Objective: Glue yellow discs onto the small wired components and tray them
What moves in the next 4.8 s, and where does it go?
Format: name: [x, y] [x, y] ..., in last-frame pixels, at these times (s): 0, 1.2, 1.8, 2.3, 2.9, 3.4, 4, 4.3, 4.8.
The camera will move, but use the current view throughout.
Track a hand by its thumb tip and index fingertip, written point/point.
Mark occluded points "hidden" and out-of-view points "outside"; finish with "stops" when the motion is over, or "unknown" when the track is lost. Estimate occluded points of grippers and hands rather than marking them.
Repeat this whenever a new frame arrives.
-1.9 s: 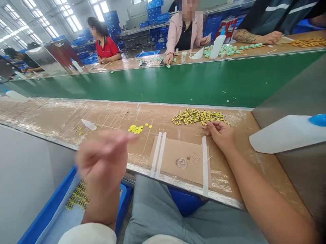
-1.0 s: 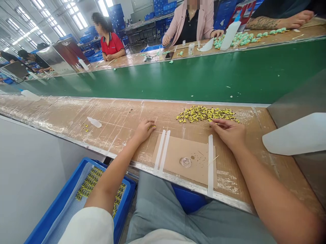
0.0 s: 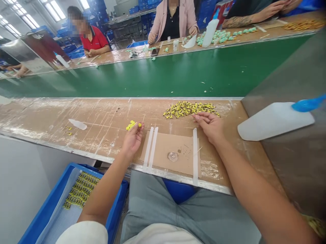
yellow disc: [140, 125] [178, 147] [152, 144] [153, 145] stops
small yellow and black wired component: [194, 117] [183, 145] [179, 146] [174, 151] stops
left hand: [138, 123]/[139, 123] [183, 151]/[180, 142] [153, 146]/[151, 142] [155, 148]/[153, 143] stops
right hand: [195, 117]/[197, 113] [183, 147]/[181, 141] [181, 148]/[181, 142] [177, 152]/[176, 149] [176, 153]/[175, 149] [176, 154]/[174, 150] stops

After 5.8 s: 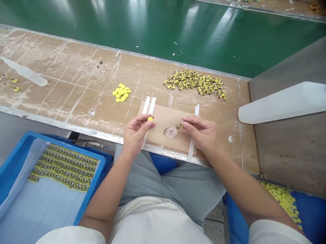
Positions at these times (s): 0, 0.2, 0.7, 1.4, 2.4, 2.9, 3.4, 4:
yellow disc: [150, 119] [151, 127] [168, 132] [177, 137] [176, 138] stops
small yellow and black wired component: [180, 126] [184, 124] [192, 127] [186, 136] [183, 136] stops
left hand: [152, 123]/[150, 116] [151, 128]/[149, 122] [169, 136]/[167, 127] [178, 140]/[177, 132] [176, 142]/[176, 133] [177, 142]/[177, 133] [177, 144]/[175, 134] [177, 144]/[174, 136]
right hand: [183, 124]/[183, 120] [187, 123]/[186, 117] [197, 125]/[193, 120] [189, 138]/[192, 131] [185, 138]/[190, 133] [185, 139]/[189, 134] [184, 140]/[188, 135] [184, 143]/[188, 138]

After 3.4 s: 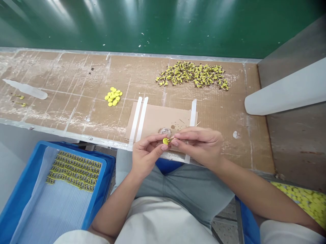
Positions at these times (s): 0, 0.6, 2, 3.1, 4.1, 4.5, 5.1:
yellow disc: [166, 141] [165, 143] [166, 144] [165, 145] [171, 152] [171, 157] [172, 162]
small yellow and black wired component: [170, 140] [169, 142] [168, 143] [167, 143] [171, 149] [172, 153] [173, 157]
left hand: [167, 147]/[164, 136] [166, 147]/[164, 139] [167, 148]/[165, 140] [169, 152]/[165, 140] [173, 154]/[169, 150] [171, 161]/[171, 155] [173, 169]/[171, 162]
right hand: [173, 143]/[175, 138] [173, 146]/[174, 141] [172, 146]/[172, 143] [171, 147]/[170, 144] [173, 150]/[168, 141] [173, 156]/[169, 145] [176, 161]/[169, 151]

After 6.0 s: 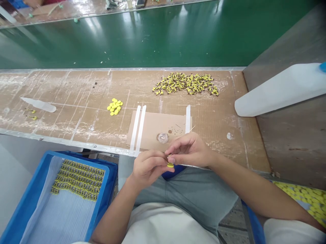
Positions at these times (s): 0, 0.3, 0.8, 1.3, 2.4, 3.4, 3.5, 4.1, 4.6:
yellow disc: [170, 165] [171, 167] [170, 167] [170, 167] [169, 166] [168, 165] [169, 164] [170, 166] [168, 150]
small yellow and black wired component: [170, 161] [171, 163] [170, 163] [170, 163] [170, 162] [169, 161] [169, 160] [170, 162] [169, 147]
left hand: [172, 170]/[169, 166] [171, 170]/[168, 166] [169, 169]/[169, 168] [168, 169]/[167, 167] [169, 170]/[161, 170] [167, 166]/[157, 170] [167, 166]/[157, 170] [168, 169]/[158, 171] [166, 154]/[164, 151]
right hand: [171, 164]/[166, 156] [170, 164]/[165, 156] [170, 165]/[165, 158] [170, 165]/[165, 159] [171, 165]/[166, 157] [171, 164]/[165, 157] [171, 163]/[165, 156] [173, 166]/[167, 158] [171, 149]/[170, 142]

